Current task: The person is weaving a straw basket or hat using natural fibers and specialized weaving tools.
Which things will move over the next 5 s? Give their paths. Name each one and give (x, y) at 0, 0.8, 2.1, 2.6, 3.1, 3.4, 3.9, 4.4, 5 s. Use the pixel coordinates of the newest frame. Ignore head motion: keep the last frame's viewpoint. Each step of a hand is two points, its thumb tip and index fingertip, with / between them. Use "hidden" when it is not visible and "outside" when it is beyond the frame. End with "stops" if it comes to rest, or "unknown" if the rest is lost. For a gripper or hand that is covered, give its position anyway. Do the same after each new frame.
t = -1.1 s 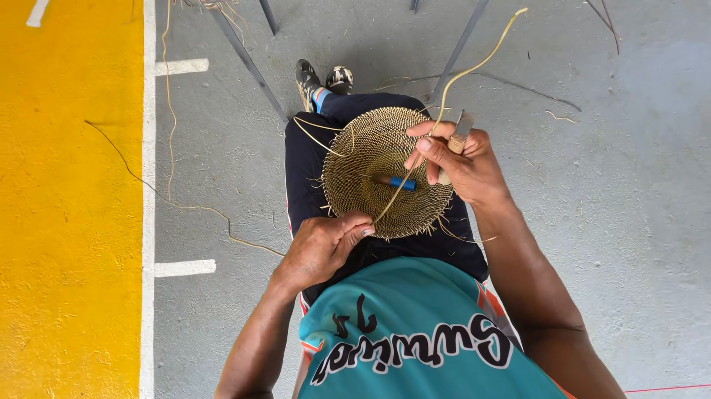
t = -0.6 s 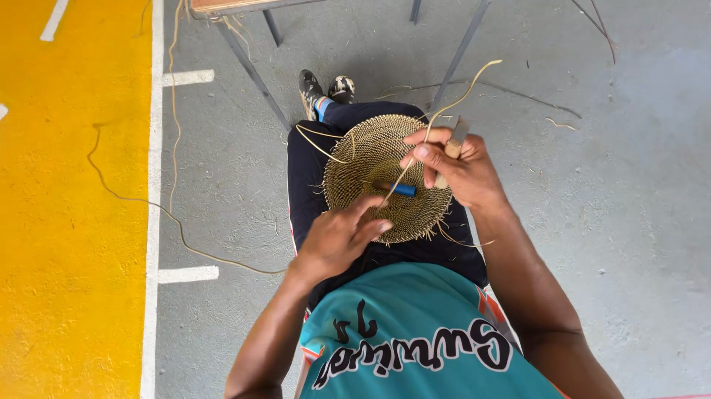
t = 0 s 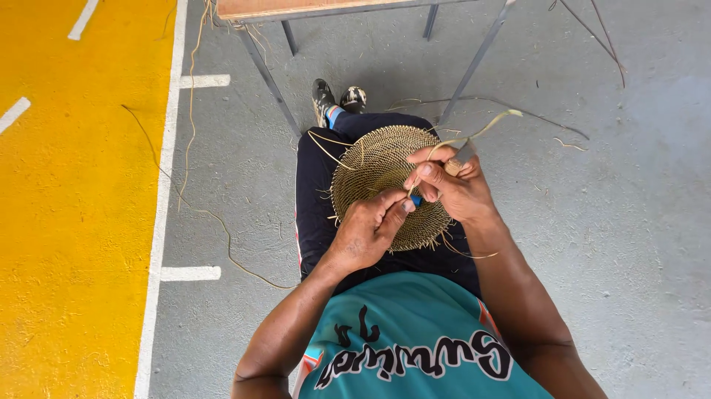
long thin straw strand: (412, 190) (415, 164) (395, 182) (386, 200) (380, 199) (396, 183) (411, 186) (411, 177) (410, 171)
small wooden-handled knife: (457, 164) (463, 151) (436, 151) (446, 148) (449, 146) (462, 144) (478, 163) (476, 167) (487, 163)
left hand: (409, 206)/(410, 207) (415, 174)/(410, 162) (388, 194)/(392, 206) (370, 200)/(376, 222) (366, 204)/(367, 226) (385, 193)/(395, 205) (400, 200)/(406, 191) (400, 192)/(403, 180) (397, 186)/(400, 172)
right hand: (424, 164)/(415, 160) (427, 147)/(424, 134) (407, 150)/(397, 141) (427, 150)/(410, 141) (431, 146)/(414, 143) (430, 145)/(418, 143) (453, 165)/(440, 173) (445, 169)/(439, 178) (449, 163)/(442, 167)

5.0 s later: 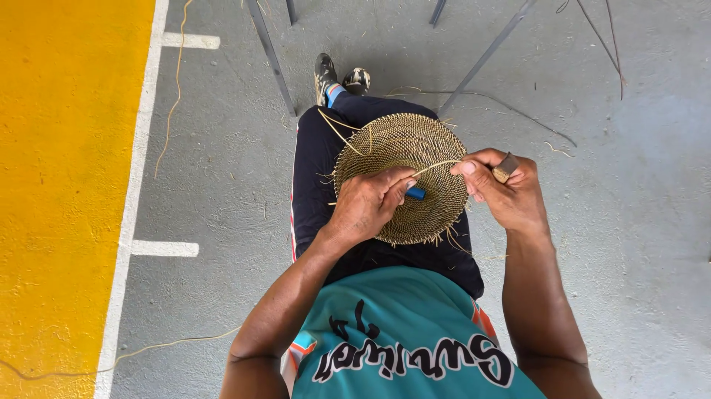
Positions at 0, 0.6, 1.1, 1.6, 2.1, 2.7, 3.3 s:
long thin straw strand: (424, 170) (421, 163) (415, 180) (405, 146) (413, 123) (412, 158) (419, 168)
small wooden-handled knife: (504, 170) (483, 167) (470, 187) (572, 139) (451, 131) (437, 143) (439, 162)
left hand: (410, 184)/(414, 169) (407, 176)/(413, 160) (400, 189)/(405, 175) (390, 160)/(393, 143) (401, 137)/(410, 144) (399, 172)/(409, 182) (408, 180)/(416, 189)
right hand: (466, 166)/(457, 169) (446, 164)/(440, 153) (444, 191)/(423, 173) (607, 113)/(566, 108) (444, 132)/(433, 108) (434, 145)/(434, 124) (433, 168)/(433, 143)

